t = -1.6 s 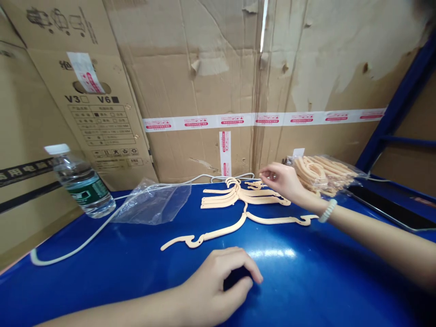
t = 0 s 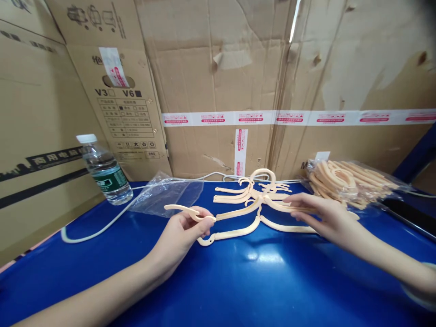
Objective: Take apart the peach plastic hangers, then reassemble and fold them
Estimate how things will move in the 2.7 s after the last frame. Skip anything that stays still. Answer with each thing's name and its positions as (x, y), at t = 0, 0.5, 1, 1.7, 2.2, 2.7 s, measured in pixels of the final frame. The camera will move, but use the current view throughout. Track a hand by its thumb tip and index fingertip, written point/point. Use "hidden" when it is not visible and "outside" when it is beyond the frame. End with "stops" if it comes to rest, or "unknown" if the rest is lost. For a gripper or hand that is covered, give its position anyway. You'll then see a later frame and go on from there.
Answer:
peach plastic hanger: (261, 199) (274, 209) (273, 210) (274, 211) (270, 222) (268, 196)
left hand: (219, 218)/(212, 223) (215, 219)/(210, 224) (218, 223)/(209, 230) (216, 223)/(207, 230) (217, 223)/(204, 227) (213, 218)/(203, 218)
right hand: (293, 212)/(287, 207) (296, 217)/(292, 216) (296, 219)/(292, 219) (298, 220)/(294, 217) (297, 226)/(292, 223) (295, 224)/(291, 224)

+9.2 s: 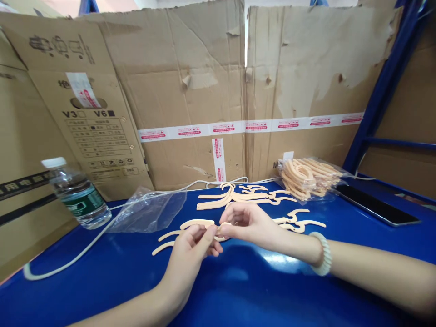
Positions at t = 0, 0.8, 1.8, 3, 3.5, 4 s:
peach plastic hanger: (231, 197) (233, 190) (251, 219) (250, 232) (243, 213) (238, 221)
peach hanger end piece: (215, 230) (187, 237) (176, 237) (170, 237) (165, 237) (172, 269)
left hand: (223, 226)/(220, 233) (205, 238)/(201, 250) (195, 236)/(194, 244) (193, 239)/(186, 247) (191, 231)/(185, 239) (211, 320)/(231, 298)
right hand: (219, 226)/(223, 224) (252, 197)/(254, 199) (270, 224)/(268, 223) (273, 238)/(270, 231) (269, 239)/(264, 227) (264, 240)/(263, 240)

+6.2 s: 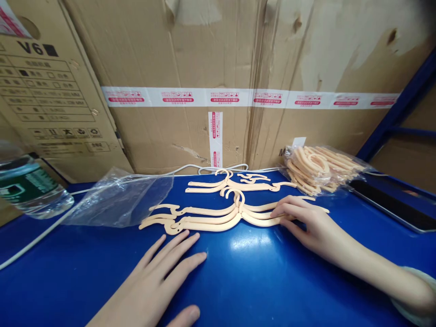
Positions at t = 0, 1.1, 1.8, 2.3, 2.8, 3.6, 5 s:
peach hanger end piece: (166, 224) (163, 225) (159, 225) (154, 228) stops
peach hanger end piece: hidden hidden hidden hidden hidden (246, 175) (165, 218)
right hand: (282, 217)/(273, 221) (278, 220)/(272, 224) (278, 208)/(270, 206) (248, 180)/(246, 181) (239, 182)/(239, 177) (254, 175)/(248, 175) (242, 188)/(246, 191)

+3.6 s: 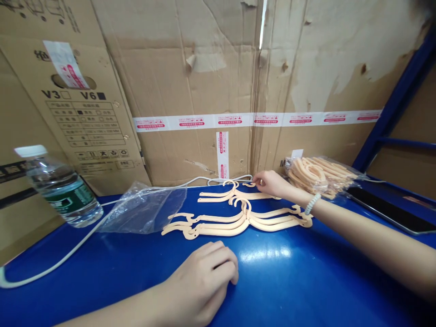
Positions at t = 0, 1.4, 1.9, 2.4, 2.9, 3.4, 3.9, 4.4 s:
peach plastic hanger: (234, 193) (235, 190) (256, 183) (264, 216) (265, 223) (262, 230) (258, 220) (262, 198)
peach hanger end piece: (251, 184) (189, 222) (173, 223) (182, 228) (183, 225) (174, 227) (168, 228) (175, 230)
left hand: (224, 278)/(236, 291) (216, 225)/(211, 232) (197, 230)/(194, 234) (198, 240)/(197, 245) (199, 237)/(197, 245) (196, 238)/(188, 243) (194, 236)/(189, 238) (197, 237)/(204, 240)
right hand: (258, 185)/(253, 185) (248, 196)/(252, 199) (272, 201)/(267, 200) (282, 222)/(274, 220) (283, 230)/(277, 225) (283, 240)/(276, 234) (284, 243)/(273, 232) (283, 227)/(278, 217)

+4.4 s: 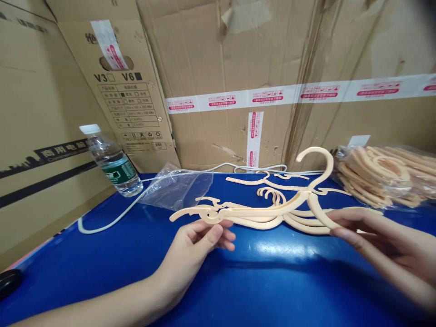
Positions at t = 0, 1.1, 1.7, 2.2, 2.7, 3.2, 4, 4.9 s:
peach plastic hanger: (308, 192) (283, 222) (279, 216) stops
peach hanger end piece: (202, 213) (203, 239) (189, 244) (188, 244) (200, 243) (212, 242) (204, 231) (207, 216)
left hand: (227, 225)/(232, 228) (236, 265)/(251, 285) (235, 256)/(242, 262) (232, 248)/(238, 265) (229, 251)/(235, 249) (227, 250)/(232, 249) (237, 277)/(257, 261) (245, 284)/(252, 260)
right hand: (337, 233)/(327, 219) (318, 244)/(321, 249) (311, 232)/(315, 236) (311, 233)/(314, 238) (313, 234)/(314, 238) (313, 234)/(315, 238) (317, 231)/(315, 237) (319, 198)/(311, 200)

